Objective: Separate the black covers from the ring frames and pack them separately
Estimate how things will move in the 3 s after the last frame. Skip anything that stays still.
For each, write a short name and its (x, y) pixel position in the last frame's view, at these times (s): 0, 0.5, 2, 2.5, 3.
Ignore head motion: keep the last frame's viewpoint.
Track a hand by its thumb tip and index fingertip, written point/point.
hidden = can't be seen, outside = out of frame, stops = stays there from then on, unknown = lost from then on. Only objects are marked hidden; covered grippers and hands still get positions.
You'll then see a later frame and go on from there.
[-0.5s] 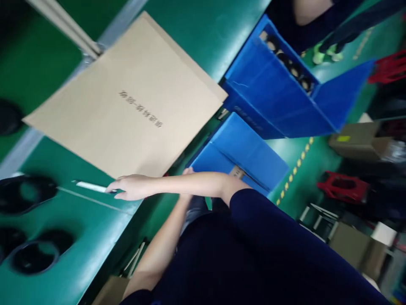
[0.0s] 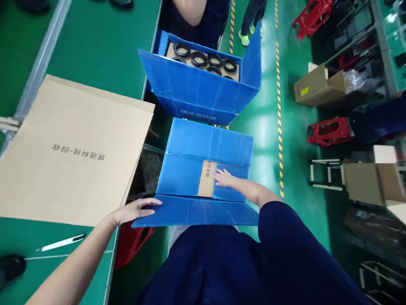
blue corrugated plastic box: (204, 174) (207, 163) (222, 176) (213, 180) (203, 164)
printed cardboard sheet: (207, 178) (207, 178) (207, 178) (207, 178) (205, 162)
left hand: (155, 212)/(161, 203) (189, 188)/(199, 178) (177, 165)/(179, 165) (196, 234)/(190, 231) (206, 186)/(202, 185)

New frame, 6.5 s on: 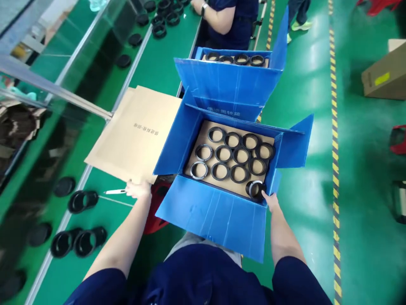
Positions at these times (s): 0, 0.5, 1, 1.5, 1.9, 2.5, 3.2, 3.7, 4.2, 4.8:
blue corrugated plastic box: hidden (216, 185) (124, 211) stops
printed cardboard sheet: (140, 134) (156, 130) stops
round black cover: (11, 286) (11, 286) (11, 286) (11, 286) (11, 286) (9, 304) outside outside outside outside
left hand: (148, 178)/(135, 177) (193, 223)/(187, 208) (145, 271)/(146, 260) outside outside unknown

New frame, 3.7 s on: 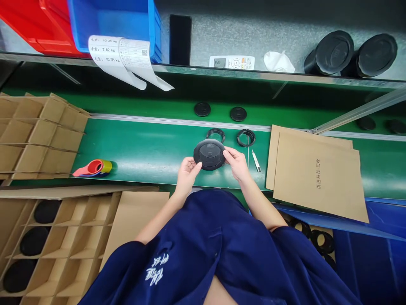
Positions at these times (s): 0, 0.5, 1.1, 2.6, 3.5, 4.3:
round black cover: (209, 154) (208, 148) (202, 153) (200, 144) (213, 136) (195, 136)
round black cover: (202, 108) (202, 108) (202, 108) (202, 108) (202, 108) (191, 111)
left hand: (202, 164)/(197, 162) (211, 163)/(196, 152) (180, 148)/(188, 140) (185, 134)/(203, 136) (184, 145)/(190, 146) (173, 149)/(173, 146)
right hand: (224, 152)/(219, 147) (223, 147)/(219, 142) (217, 147)/(213, 143) (218, 130)/(207, 136) (204, 145)/(211, 127) (190, 104)/(193, 109)

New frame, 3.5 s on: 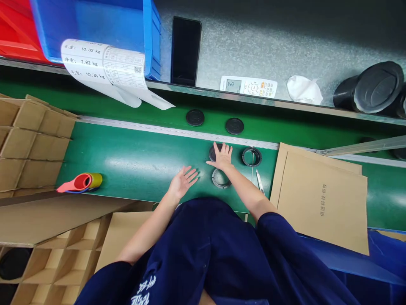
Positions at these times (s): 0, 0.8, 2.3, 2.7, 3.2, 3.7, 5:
round black cover: (216, 152) (198, 155) stops
round black cover: (195, 117) (188, 114) (219, 204) (211, 199) (225, 176) (219, 173) hidden
round black cover: (234, 126) (234, 126) (234, 126) (234, 126) (234, 126) (222, 123) (241, 202)
left hand: (184, 167)/(191, 167) (172, 167)/(172, 164) (198, 181)/(216, 178) (203, 182)/(216, 183) (188, 181)/(193, 181) (188, 171)/(191, 169) (217, 174)/(238, 177)
right hand: (206, 163)/(215, 143) (194, 114)/(196, 119) (231, 198)/(219, 184) (204, 212)/(208, 181) (212, 176)/(219, 161) (228, 120)/(228, 126) (263, 187)/(241, 178)

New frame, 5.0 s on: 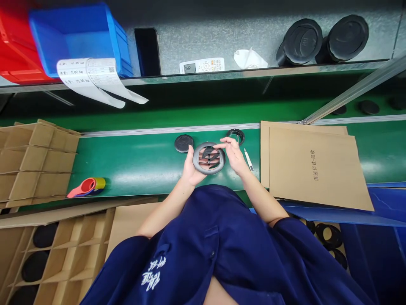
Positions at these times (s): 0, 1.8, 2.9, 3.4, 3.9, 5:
round black cover: (184, 143) (184, 143) (184, 143) (184, 143) (169, 166) hidden
round black cover: hidden (178, 181) outside outside outside hidden
round black cover: (209, 158) (219, 148) outside outside outside hidden
black ring frame: (184, 146) (184, 146) (184, 146) (184, 146) (172, 169) hidden
black ring frame: hidden (178, 184) outside hidden hidden hidden
black ring frame: (235, 136) (225, 147) (61, 304) hidden hidden hidden
left hand: (191, 145)/(211, 146) (189, 185)/(174, 170) outside unknown
right hand: (228, 144)/(214, 146) (218, 156)/(221, 134) outside (123, 192)/(132, 189) (163, 169)/(175, 170) (151, 231)/(153, 234)

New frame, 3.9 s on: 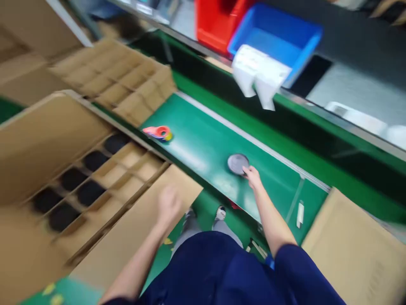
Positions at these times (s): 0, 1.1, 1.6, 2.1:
right hand: (239, 164)/(246, 173) (201, 206)/(201, 209) (266, 263)/(264, 263) outside

